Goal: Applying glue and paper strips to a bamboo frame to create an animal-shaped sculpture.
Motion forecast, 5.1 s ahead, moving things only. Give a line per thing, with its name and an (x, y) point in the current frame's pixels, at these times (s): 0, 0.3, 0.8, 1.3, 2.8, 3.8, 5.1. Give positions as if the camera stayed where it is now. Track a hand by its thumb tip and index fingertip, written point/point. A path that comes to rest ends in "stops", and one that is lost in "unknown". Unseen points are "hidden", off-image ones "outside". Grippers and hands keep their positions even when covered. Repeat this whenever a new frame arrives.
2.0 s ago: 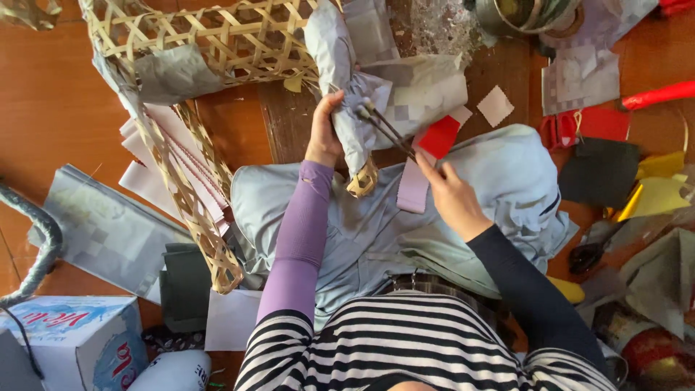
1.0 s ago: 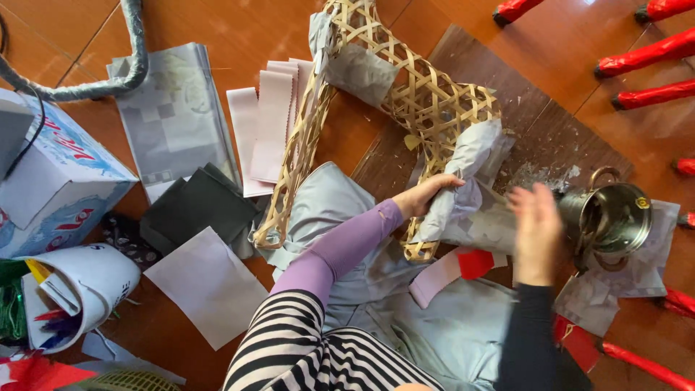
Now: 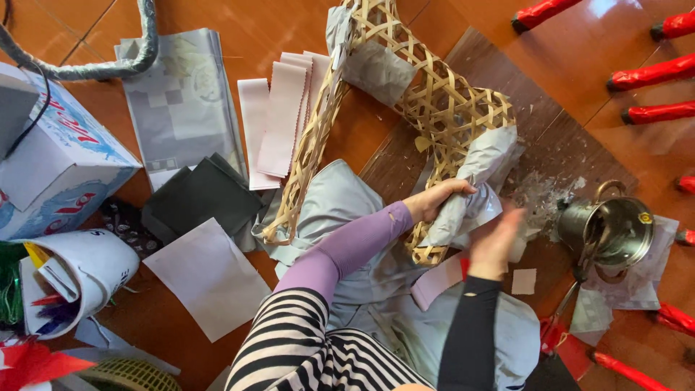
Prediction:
woven bamboo animal frame: (424, 87) (424, 89) (432, 92) (442, 85) (415, 21) (417, 7) (417, 7)
long glue brush: (589, 250) (589, 250) (589, 250) (589, 250) (589, 250) (645, 255) (619, 248)
grey patterned paper sheet: (475, 179) (474, 180) (478, 177) (499, 145) (456, 114) (461, 103) (461, 103)
grey patterned paper sheet: (515, 234) (515, 234) (515, 234) (515, 234) (479, 204) (504, 195) (498, 188)
left hand: (473, 189)/(474, 196) (472, 188)/(477, 197) (474, 187)/(479, 191) (473, 163)/(491, 172) (431, 128)/(446, 135) (463, 188)/(464, 178) (462, 182)/(458, 164)
right hand: (524, 211)/(512, 195) (485, 202)/(472, 190) (497, 200)/(497, 183) (467, 167)/(502, 159) (513, 233)/(526, 235) (626, 258)/(627, 260) (618, 260)/(620, 263)

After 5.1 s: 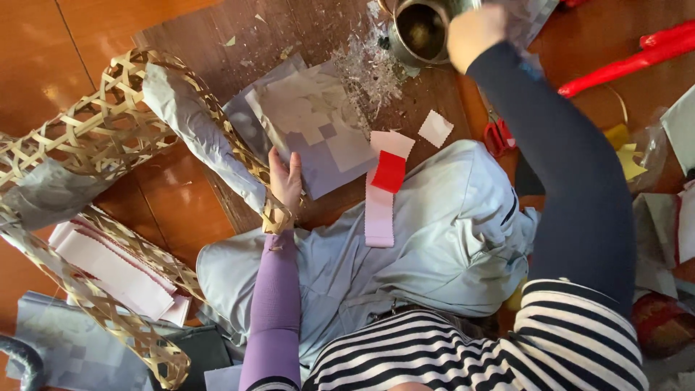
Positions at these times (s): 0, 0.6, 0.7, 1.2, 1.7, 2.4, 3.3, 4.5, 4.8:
long glue brush: (447, 27) (451, 14) (441, 17) (435, 75) (293, 128) (349, 190) (337, 135) (296, 233) (296, 233)
grey patterned paper sheet: (315, 128) (310, 128) (315, 126) (312, 130) (306, 135) (308, 131) (312, 137) (297, 158) (299, 169)
left hand: (297, 154)/(280, 144) (297, 159)/(276, 141) (297, 157)/(279, 142) (300, 173)/(284, 145) (303, 176)/(291, 159) (292, 170)/(295, 167) (300, 174)/(303, 168) (300, 180)/(312, 186) (189, 306)/(199, 293)
right hand: (463, 32)/(469, 30) (464, 24)/(460, 15) (458, 23)/(457, 19) (472, 103)/(457, 98) (334, 149)/(318, 123) (384, 209)/(373, 187) (362, 148)/(353, 123) (319, 198)/(295, 190) (338, 186)/(325, 179)

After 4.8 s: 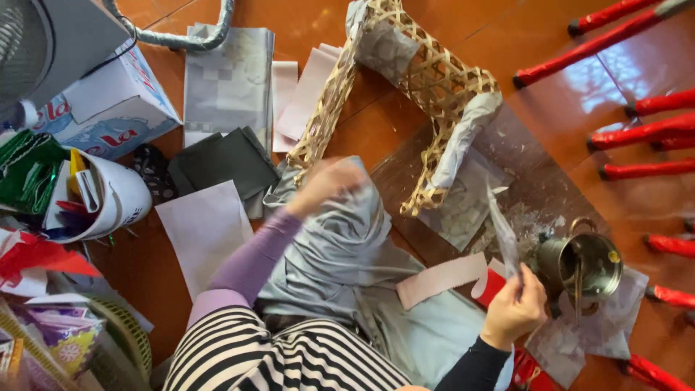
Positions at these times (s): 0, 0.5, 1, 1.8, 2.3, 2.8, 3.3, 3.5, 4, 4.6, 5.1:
woven bamboo animal frame: (418, 60) (397, 43) (427, 71) (485, 124) (475, 117) (480, 114) (486, 116) (491, 115) (494, 132) (495, 132) (491, 122)
grey patterned paper sheet: (463, 136) (438, 106) (481, 136) (570, 198) stops
grey patterned paper sheet: (505, 237) (494, 265) (479, 296) (433, 214) (432, 194) (423, 186) (424, 183) (428, 186) (435, 172) (426, 185) (422, 155)
left hand: (356, 181)/(361, 184) (278, 77)/(282, 82) unknown
right hand: (516, 274)/(520, 263) (520, 315)/(523, 312) (475, 343)/(478, 328) (441, 144)/(445, 148) (451, 121)/(457, 118) (424, 167)/(450, 145) (428, 161)/(431, 150) (431, 157)/(435, 148) (425, 207)/(450, 185) (462, 189)/(438, 174) (414, 164)/(426, 145)

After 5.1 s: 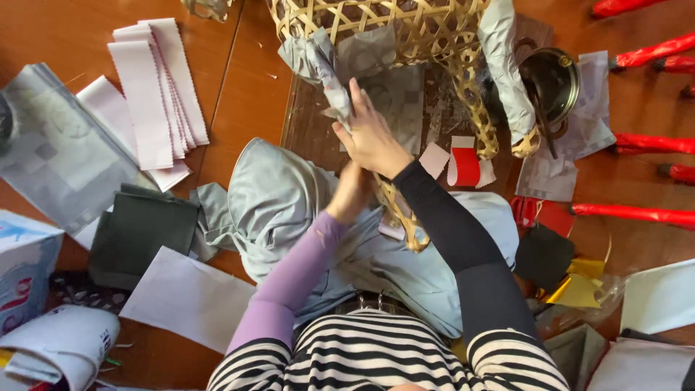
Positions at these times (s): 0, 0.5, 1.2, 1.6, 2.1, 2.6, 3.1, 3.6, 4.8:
woven bamboo animal frame: (386, 24) (382, 28) (396, 34) (399, 32) (387, 23) outside outside stops
long glue brush: (542, 117) (542, 117) (542, 117) (542, 117) (542, 117) (542, 117) (570, 104) (570, 92) (574, 127)
grey patterned paper sheet: (506, 67) (506, 67) (506, 67) (506, 67) (313, 69) (88, 70) (106, 96) stops
grey patterned paper sheet: (337, 98) (333, 86) (339, 105) (342, 109) (386, 14) (267, 7) (266, 29) stops
left hand: (355, 143)/(372, 138) (347, 141)/(354, 135) (342, 65)/(344, 84) (321, 85)/(334, 88) (336, 125)/(330, 89) (294, 47)/(295, 16) (357, 117)/(344, 102) (351, 125)/(336, 105) (355, 124)/(343, 111)
right hand: (334, 126)/(334, 94) (335, 145)/(338, 108) (360, 135)/(359, 125) (394, 167)/(388, 140) (477, 124)/(455, 51) (492, 127)/(504, 112) (556, 117)/(554, 122) (553, 113)/(556, 116) (565, 156)/(553, 160)

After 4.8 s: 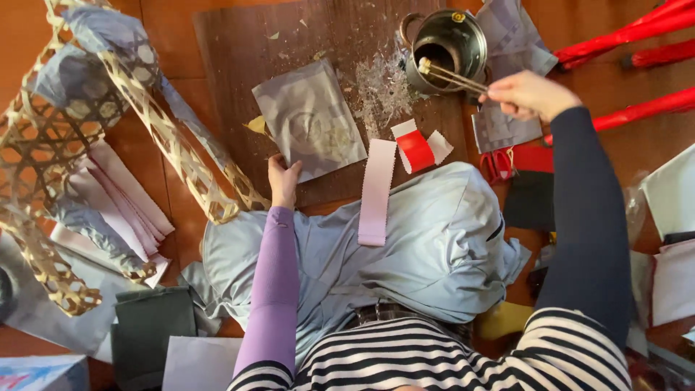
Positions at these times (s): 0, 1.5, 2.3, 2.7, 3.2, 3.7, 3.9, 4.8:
woven bamboo animal frame: (54, 136) (54, 136) (54, 136) (54, 136) (55, 136) (133, 121) (150, 116) (144, 133)
long glue brush: (456, 78) (356, 163) (368, 88) (444, 65) stops
grey patterned paper sheet: (96, 230) (96, 230) (96, 230) (96, 230) (96, 238) (167, 225) (167, 215) (162, 214)
grey patterned paper sheet: (309, 119) (307, 126) (307, 119) (310, 121) (307, 80) (411, 210) (368, 227) (241, 109)
left hand: (300, 160)/(286, 154) (292, 163)/(298, 160) (293, 160)/(297, 157) (298, 155)/(304, 157) (185, 155)/(203, 138) (250, 114)/(245, 106) (286, 134)/(276, 116) (186, 145)/(200, 137)
right hand: (487, 98)/(481, 106) (385, 198)/(375, 173) (390, 124)/(388, 112) (372, 140)/(367, 121) (351, 69)/(336, 57) (414, 205)/(398, 204) (278, 153)/(289, 149) (178, 30)/(193, 28)

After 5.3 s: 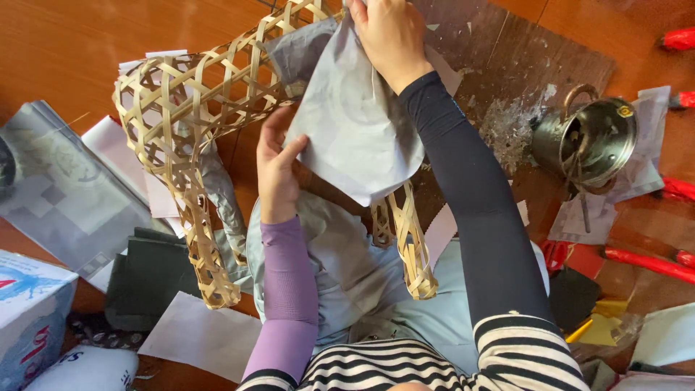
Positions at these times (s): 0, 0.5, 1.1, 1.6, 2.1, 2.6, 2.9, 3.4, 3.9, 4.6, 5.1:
woven bamboo animal frame: (233, 81) (233, 81) (233, 81) (233, 81) (236, 83) (234, 77) (237, 66) (231, 71) (222, 71) (227, 90) (230, 85)
grey patterned paper sheet: (358, 119) (367, 124) (361, 136) (356, 122) (349, 127) (346, 146) (356, 127) (360, 123) (355, 98) (355, 125) (360, 124)
left hand: (303, 137)/(283, 106) (307, 145)/(298, 120) (306, 142)/(302, 128) (306, 144)/(303, 132) (310, 146)/(305, 132) (357, 55)/(348, 28) (364, 65)/(339, 8) (359, 61)/(333, 12) (339, 93)/(323, 75) (332, 148)/(335, 137) (310, 113)/(288, 86)
right hand: outside (347, 54)/(356, 12) (391, 34)/(397, 45) outside/(377, 7) (341, 79)/(366, 15) (339, 66)/(372, 24) (358, 179)/(387, 116) (391, 145)/(346, 134) (352, 127)/(342, 106) (367, 179)/(367, 148) (360, 187)/(390, 136)

